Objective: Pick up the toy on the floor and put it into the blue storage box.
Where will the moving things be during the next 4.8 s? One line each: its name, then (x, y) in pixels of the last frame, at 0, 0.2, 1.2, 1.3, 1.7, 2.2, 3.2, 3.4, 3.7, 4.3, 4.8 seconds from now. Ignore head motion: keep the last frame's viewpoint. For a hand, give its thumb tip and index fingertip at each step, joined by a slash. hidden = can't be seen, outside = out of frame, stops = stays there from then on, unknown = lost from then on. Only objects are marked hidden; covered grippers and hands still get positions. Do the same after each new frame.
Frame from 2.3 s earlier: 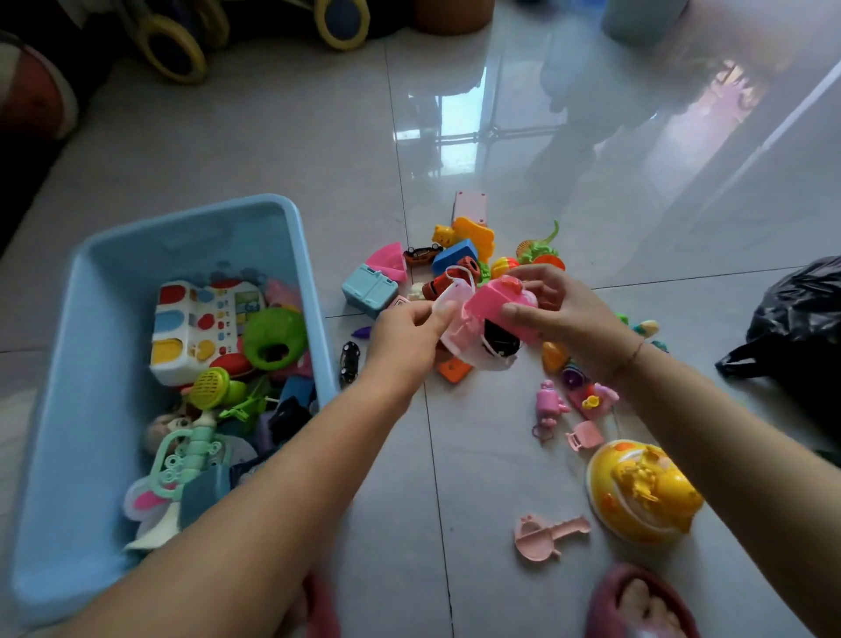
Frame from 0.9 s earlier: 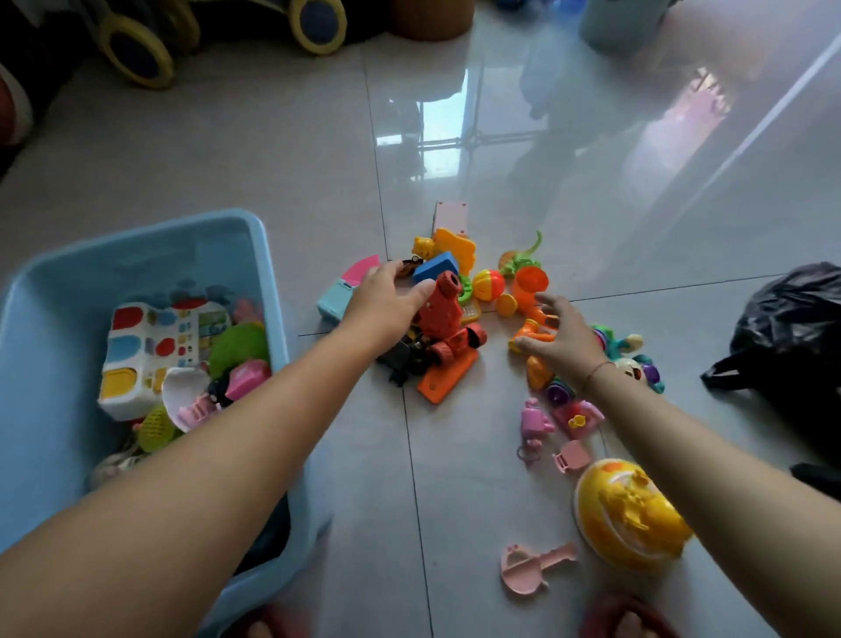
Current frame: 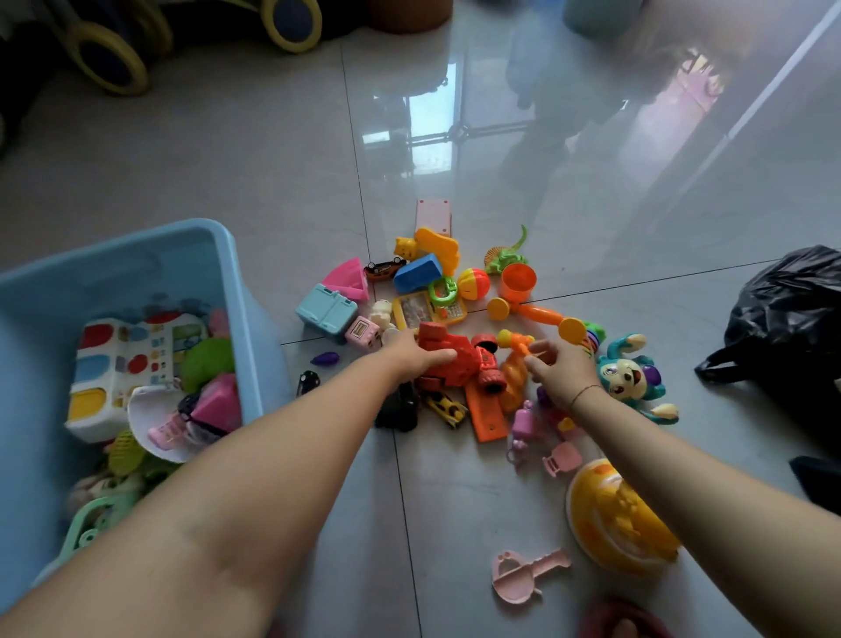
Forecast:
red robot toy: (457, 359) (467, 378) (113, 345) (154, 335) (168, 332) stops
orange toy scooter: (518, 345) (515, 354) (192, 314) (219, 313) stops
flat orange toy phone: (486, 410) (486, 410) (486, 410) (486, 410) (486, 410) (505, 425) (392, 343) (122, 381) (28, 520) stops
toy bread loaf: (514, 381) (514, 381) (514, 381) (514, 381) (514, 381) (514, 381) (433, 294) (251, 363) (176, 450) stops
black toy truck: (398, 409) (398, 409) (398, 409) (398, 409) (398, 409) (398, 409) (398, 409) (398, 409) (398, 409) (408, 415) (417, 427)
yellow toy car: (445, 408) (445, 408) (445, 408) (445, 408) (445, 408) (445, 408) (445, 408) (445, 408) (445, 408) (459, 435) (471, 434)
left hand: (459, 352)/(435, 340) (467, 371)/(431, 360) (147, 360)/(69, 316) (173, 353)/(114, 307) (369, 280)/(343, 233) (503, 464)/(492, 379) (434, 389)/(370, 253) (223, 420)/(80, 302) (153, 461)/(47, 365) (451, 421)/(400, 374) (433, 433)/(396, 406)
right hand: (523, 355)/(525, 348) (516, 373)/(519, 359) (166, 306)/(176, 273) (231, 314)/(238, 284) (470, 311)/(489, 278) (529, 394)/(538, 363) (415, 287)/(435, 248) (241, 358)/(242, 303) (255, 363)/(249, 328) (446, 473)/(445, 393) (453, 466)/(462, 406)

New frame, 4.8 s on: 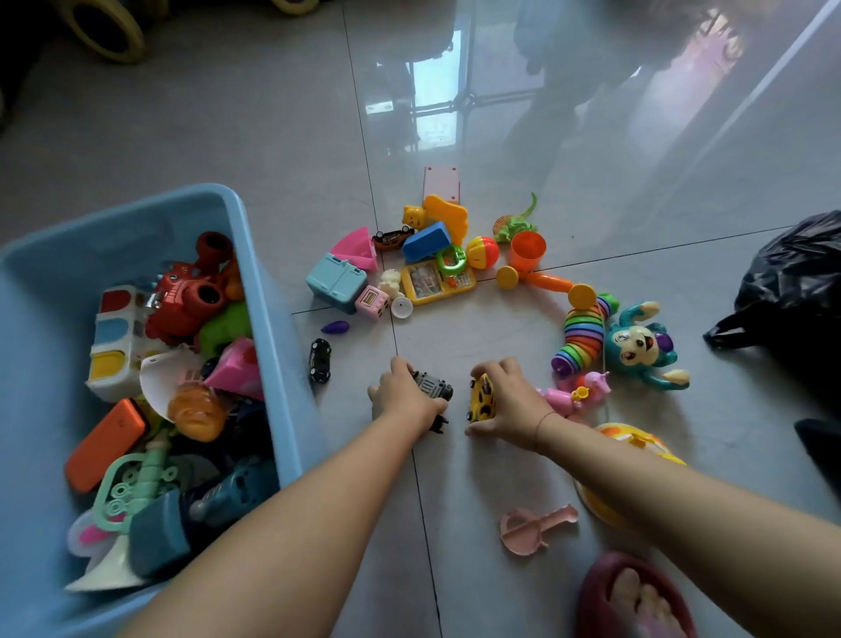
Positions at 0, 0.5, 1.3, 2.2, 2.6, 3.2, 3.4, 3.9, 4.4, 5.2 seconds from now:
black toy truck: (428, 392) (318, 327) (139, 456) stops
yellow toy car: (481, 399) (402, 293) (170, 488) hidden hidden hidden hidden hidden hidden hidden
pale pink pig-shaped scoop: (528, 529) (528, 529) (528, 529) (515, 468) (209, 316) (180, 387) stops
pig figure on pink base: (587, 388) (587, 388) (587, 388) (582, 366) (378, 320) (226, 446) stops
small pink animal figure: (559, 400) (559, 400) (559, 400) (559, 400) (559, 400) (559, 400) (538, 438) (527, 430) (463, 345) (73, 315)
rainbow caterpillar toy: (582, 337) (582, 337) (582, 337) (582, 337) (582, 337) (582, 337) (583, 339) (581, 340) (532, 330) (121, 332)
left hand: (444, 397)/(408, 372) (329, 318)/(287, 273) (549, 478)/(527, 404) (520, 478)/(499, 475) (216, 314)/(194, 319) (544, 435)/(503, 355) (554, 463)/(544, 391) (552, 446)/(533, 413) (490, 354)/(470, 327) outside/(3, 374)
right hand: (463, 428)/(472, 372) (370, 345)/(397, 257) (596, 477)/(613, 408) (577, 375)/(572, 354) (365, 347)/(354, 308) (563, 363)/(578, 312) (579, 367)/(582, 310) (598, 355)/(568, 323) (545, 311)/(553, 292) (81, 247)/(100, 292)

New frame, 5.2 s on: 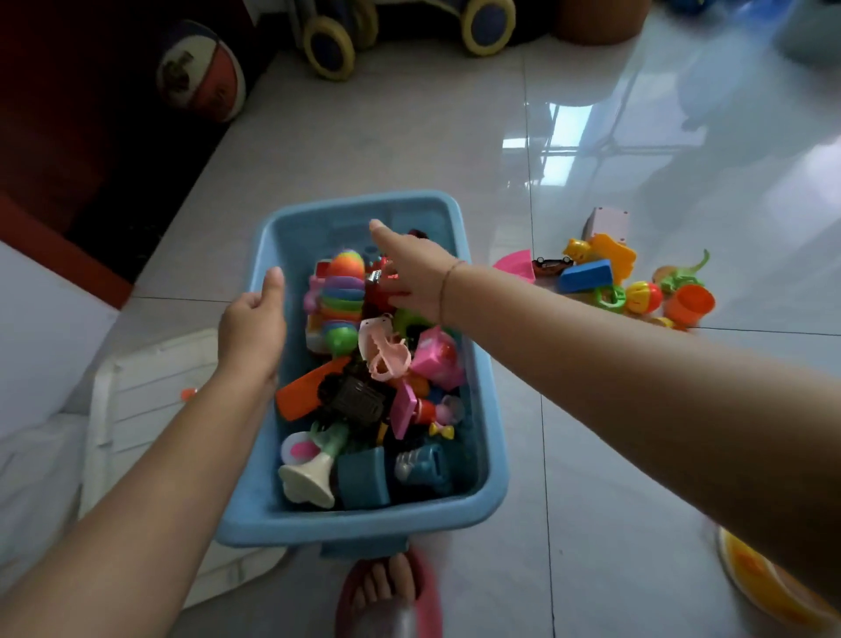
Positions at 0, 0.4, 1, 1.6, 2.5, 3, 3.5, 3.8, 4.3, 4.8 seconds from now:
ball rattle with green handle: (643, 297) (643, 297) (643, 297) (641, 307) (335, 245) (330, 249) stops
orange toy cup: (690, 304) (690, 304) (690, 304) (672, 320) (439, 271) (356, 244) stops
light teal toy box: (497, 293) (497, 293) (497, 293) (497, 293) (497, 293) (497, 293) (497, 293) (505, 278) (521, 254) (323, 239)
blue toy tub: (585, 276) (585, 276) (585, 276) (585, 276) (585, 276) (585, 276) (585, 276) (578, 285) (599, 262) (442, 208)
left hand: (273, 265)/(282, 306) (394, 253)/(413, 276) (660, 302)/(628, 278) (652, 313)/(652, 285) (365, 253)/(338, 212) (360, 227)/(324, 205) (569, 232)/(532, 208) (542, 293)/(482, 261) (549, 261)/(498, 244) (377, 263)/(314, 197)
right hand: (370, 222)/(368, 260) (650, 261)/(620, 275) (685, 334)/(718, 303) (661, 338)/(682, 295) (438, 296)/(441, 230) (429, 249)/(439, 184) (573, 288)/(590, 251) (575, 295)/(586, 264) (598, 273)/(614, 261) (447, 221)/(458, 202)

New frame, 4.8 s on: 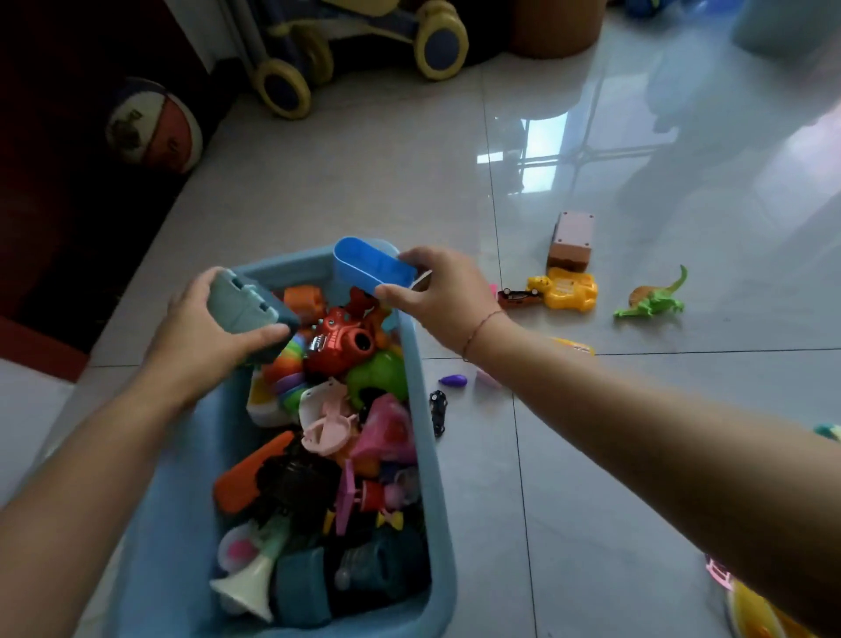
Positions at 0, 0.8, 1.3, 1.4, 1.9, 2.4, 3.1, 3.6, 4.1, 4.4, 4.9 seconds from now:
light teal toy box: (250, 310) (218, 369) stops
blue toy tub: (373, 267) (358, 303) stops
pink toy cake wedge: (486, 303) (486, 303) (485, 301) (488, 294) (304, 288) (328, 367) (318, 379) stops
cream toy figure with white base: (505, 345) (505, 345) (484, 332) (479, 329) (445, 307) (356, 396) stops
small black toy car: (438, 412) (438, 412) (438, 412) (438, 412) (438, 412) hidden hidden hidden (319, 267) hidden hidden
small pink toy cube: (495, 364) (495, 364) (495, 364) (495, 364) hidden hidden (512, 377) (547, 379) (424, 306) (378, 381) (378, 381)
left hand: (303, 337)/(234, 268) (529, 275)/(495, 244) (497, 319)/(465, 295) (502, 313)/(468, 288) (341, 317)/(280, 262) (358, 344)/(309, 291) (479, 356)/(438, 349) (465, 409)/(451, 408) (343, 270)/(327, 222) (376, 359)/(324, 296) (513, 307)/(473, 309)
right hand: (375, 285)/(391, 258) (490, 375)/(498, 314) (517, 380)/(524, 362) (526, 384)/(535, 363) (405, 316)/(420, 296) (432, 324)/(446, 296) (511, 379)/(507, 368) (532, 393)/(540, 359) (406, 327)/(408, 264) (448, 343)/(457, 305) (551, 312)/(568, 263)

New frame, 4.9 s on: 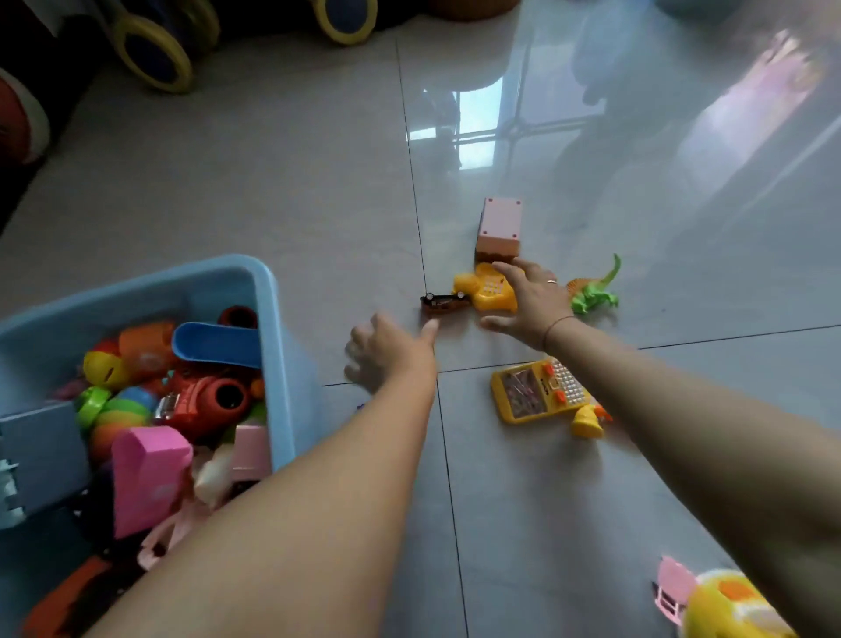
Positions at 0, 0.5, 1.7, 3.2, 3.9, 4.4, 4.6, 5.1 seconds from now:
yellow tiger-shaped toy phone: (490, 288) (498, 297) (224, 535) stops
brown toy car: (445, 303) (445, 303) (445, 303) outside (66, 367) (62, 362) stops
green toy dinosaur: (594, 295) (594, 295) (594, 295) (175, 427) (151, 364) stops
left hand: (434, 321)/(390, 323) (406, 391)/(395, 381) (320, 291)/(274, 243) outside (69, 373)/(31, 335) (460, 236)/(437, 195) (499, 246)/(470, 202) (515, 242)/(489, 197)
right hand: (480, 319)/(496, 260) (502, 316)/(521, 281) (474, 362)/(505, 293) (116, 513)/(101, 437) (216, 334)/(196, 299) (531, 275)/(556, 238) (541, 327)/(562, 279) (640, 410)/(647, 356)

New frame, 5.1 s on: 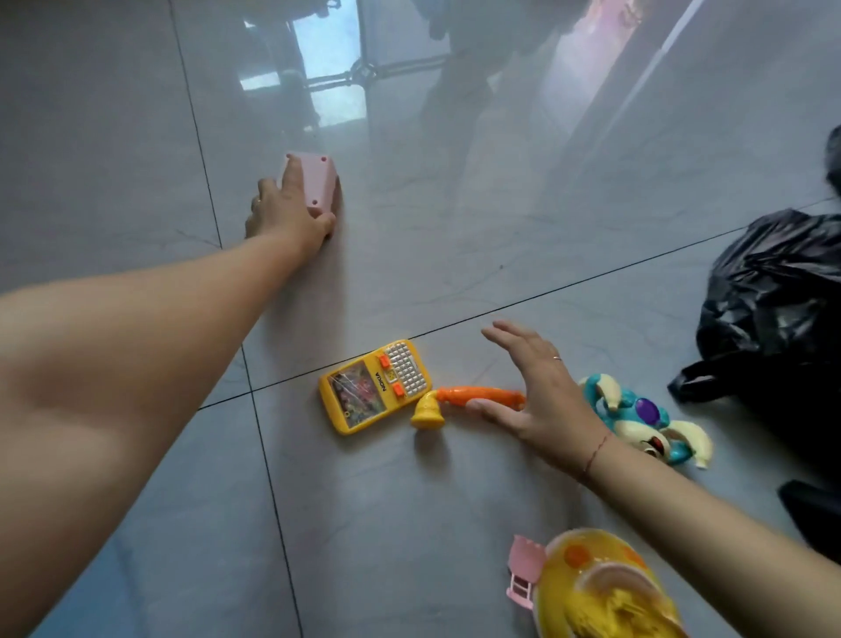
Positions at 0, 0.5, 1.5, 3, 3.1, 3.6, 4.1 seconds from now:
pink and brown toy block: (311, 185) (291, 233) hidden hidden hidden hidden hidden
teal monkey toy: (640, 424) (702, 444) hidden outside outside outside outside
left hand: (331, 211)/(288, 156) (298, 266)/(254, 187) unknown
right hand: (471, 397)/(481, 328) (654, 462)/(724, 387) unknown

